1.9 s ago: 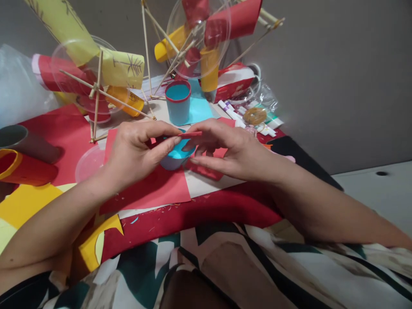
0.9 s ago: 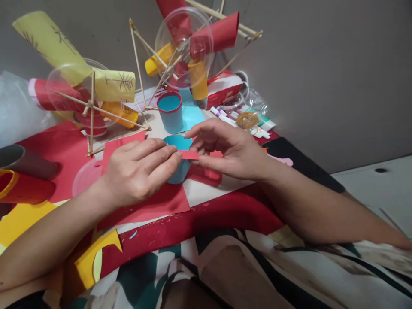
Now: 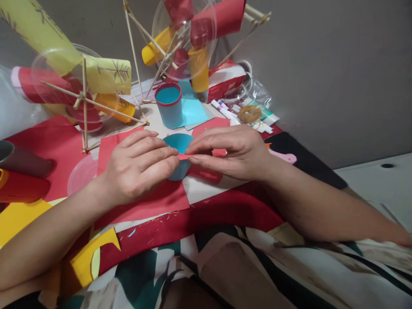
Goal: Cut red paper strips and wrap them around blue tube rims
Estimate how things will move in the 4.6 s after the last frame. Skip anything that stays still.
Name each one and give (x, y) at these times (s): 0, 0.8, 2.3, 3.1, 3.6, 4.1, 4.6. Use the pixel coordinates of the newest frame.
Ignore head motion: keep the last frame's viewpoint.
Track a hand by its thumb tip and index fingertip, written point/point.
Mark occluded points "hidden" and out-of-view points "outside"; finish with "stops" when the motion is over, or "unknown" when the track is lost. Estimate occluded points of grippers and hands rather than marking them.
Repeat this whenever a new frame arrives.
red paper strip: (183, 157) (178, 161) (194, 162) (185, 165) (184, 163) (188, 165) (186, 157)
left hand: (175, 168)/(177, 167) (179, 170)/(179, 160) (178, 170)/(184, 172) (165, 167)/(176, 168) (168, 170)/(171, 173) (183, 170)/(184, 166) (184, 162)/(179, 164)
right hand: (190, 160)/(187, 164) (189, 165)/(189, 167) (200, 165)/(198, 166) (194, 169)/(194, 172) (195, 170)/(196, 172) (194, 168)/(196, 171) (192, 161)/(190, 164)

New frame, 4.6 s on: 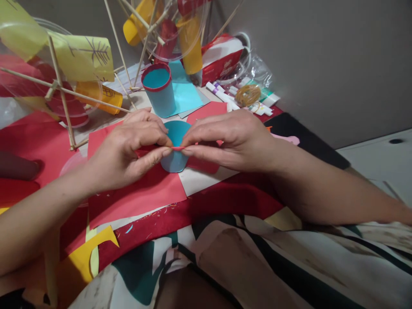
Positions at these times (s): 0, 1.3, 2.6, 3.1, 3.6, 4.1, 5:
blue paper tube: (175, 149) (177, 157) (175, 152) (174, 153) (178, 152) (187, 193) (194, 207)
red paper strip: (176, 149) (181, 158) (172, 161) (168, 161) (182, 159) (184, 156) (179, 171)
left hand: (174, 153)/(170, 157) (174, 162)/(167, 165) (167, 168)/(171, 162) (154, 166)/(162, 149) (164, 170)/(172, 163) (165, 166)/(178, 166) (165, 174)/(168, 175)
right hand: (184, 152)/(182, 155) (185, 162)/(182, 160) (188, 159)/(189, 165) (189, 159)/(190, 167) (189, 158)/(192, 165) (188, 161)/(199, 164) (187, 179)/(196, 174)

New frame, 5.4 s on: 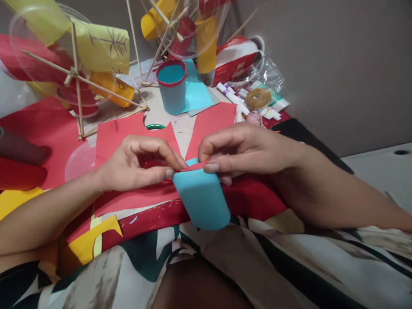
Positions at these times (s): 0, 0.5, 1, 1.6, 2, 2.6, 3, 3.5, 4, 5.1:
blue paper tube: (202, 197) (202, 187) (205, 182) (195, 179) (197, 200) (191, 193) (192, 195) (176, 161) (184, 174) (196, 199)
red paper strip: (192, 167) (192, 167) (194, 166) (194, 163) (196, 170) (192, 161) (195, 170) (184, 165) (182, 157) (190, 165)
left hand: (176, 176)/(181, 174) (181, 178)/(181, 181) (187, 176)/(188, 169) (191, 173)/(186, 176) (191, 178)/(186, 181) (179, 172)/(176, 176) (184, 178)/(180, 182) (182, 174)/(184, 173) (183, 167)/(181, 154) (167, 165)/(177, 167)
right hand: (203, 172)/(210, 172) (202, 167)/(212, 172) (203, 164)/(212, 168) (200, 166)/(208, 169) (204, 173)/(217, 179) (209, 157)/(198, 151) (207, 165)/(203, 165) (190, 167)/(188, 170) (195, 157)/(192, 153) (202, 165)/(207, 168)

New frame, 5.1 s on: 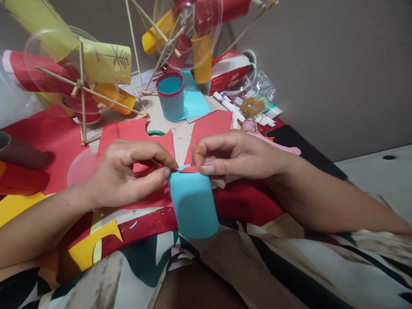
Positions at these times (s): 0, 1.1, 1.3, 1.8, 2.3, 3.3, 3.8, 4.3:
blue paper tube: (194, 203) (204, 212) (203, 209) (197, 203) (199, 201) (204, 201) (204, 197) (201, 194)
red paper strip: (188, 170) (194, 175) (194, 173) (176, 174) (194, 169) (196, 172) (197, 172) (191, 183)
left hand: (167, 170)/(175, 172) (186, 180)/(178, 194) (187, 186)/(187, 187) (185, 184)/(176, 182) (177, 178)/(187, 176) (180, 180)/(183, 180) (182, 185)/(183, 180) (179, 193)/(188, 196)
right hand: (199, 171)/(205, 173) (202, 174)/(208, 177) (202, 173)/(209, 176) (199, 173)/(209, 174) (198, 177)/(195, 170) (195, 181)/(192, 178) (197, 180)/(195, 178) (195, 180)/(200, 181)

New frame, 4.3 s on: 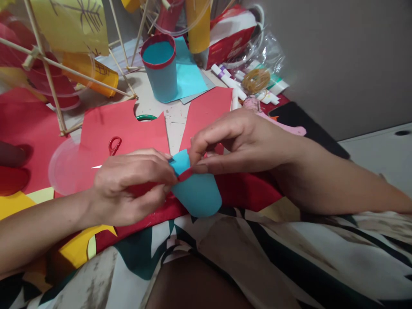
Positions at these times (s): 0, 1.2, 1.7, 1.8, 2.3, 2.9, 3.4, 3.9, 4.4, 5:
blue paper tube: (196, 187) (166, 154) (175, 144) (174, 143) (176, 143) (176, 144) (177, 142) (176, 143) (176, 143) (178, 146)
red paper strip: (185, 174) (181, 171) (181, 152) (180, 156) (178, 159) (178, 157) (182, 158) (180, 157) (177, 155) (179, 160)
left hand: (171, 186)/(181, 191) (163, 176)/(174, 181) (166, 163)/(170, 164) (166, 164)/(172, 165) (162, 169)/(172, 170) (157, 171)/(168, 175) (161, 168)/(171, 169) (169, 162)/(173, 164) (166, 158)/(170, 165) (170, 167)/(176, 165)
right hand: (189, 172)/(194, 172) (190, 174)/(182, 173) (187, 156)/(179, 154) (184, 161)/(175, 159) (187, 154)/(186, 164) (186, 152)/(184, 160) (182, 163)/(182, 165) (183, 159)/(180, 164) (184, 154)/(182, 159) (184, 163)/(182, 164)

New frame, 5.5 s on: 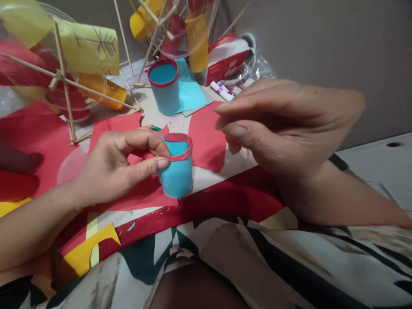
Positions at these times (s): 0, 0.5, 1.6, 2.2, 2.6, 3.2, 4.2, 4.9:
blue paper tube: (176, 168) (180, 189) (175, 162) (167, 145) (173, 156) (178, 166) (189, 194) (194, 205)
red paper strip: (180, 156) (185, 174) (171, 148) (179, 155) (170, 143) (169, 159) (183, 161) (184, 172)
left hand: (172, 166)/(165, 165) (177, 181)/(174, 182) (188, 182)/(185, 188) (186, 186)/(184, 184) (182, 178)/(183, 183) (175, 173)/(182, 150) (167, 166)/(172, 168) (168, 179)/(174, 182)
right hand: (215, 131)/(203, 121) (189, 173)/(201, 180) (188, 150)/(185, 160) (192, 150)/(197, 160) (188, 150)/(183, 147) (198, 161)/(198, 165) (192, 166)/(199, 171) (193, 170)/(204, 174)

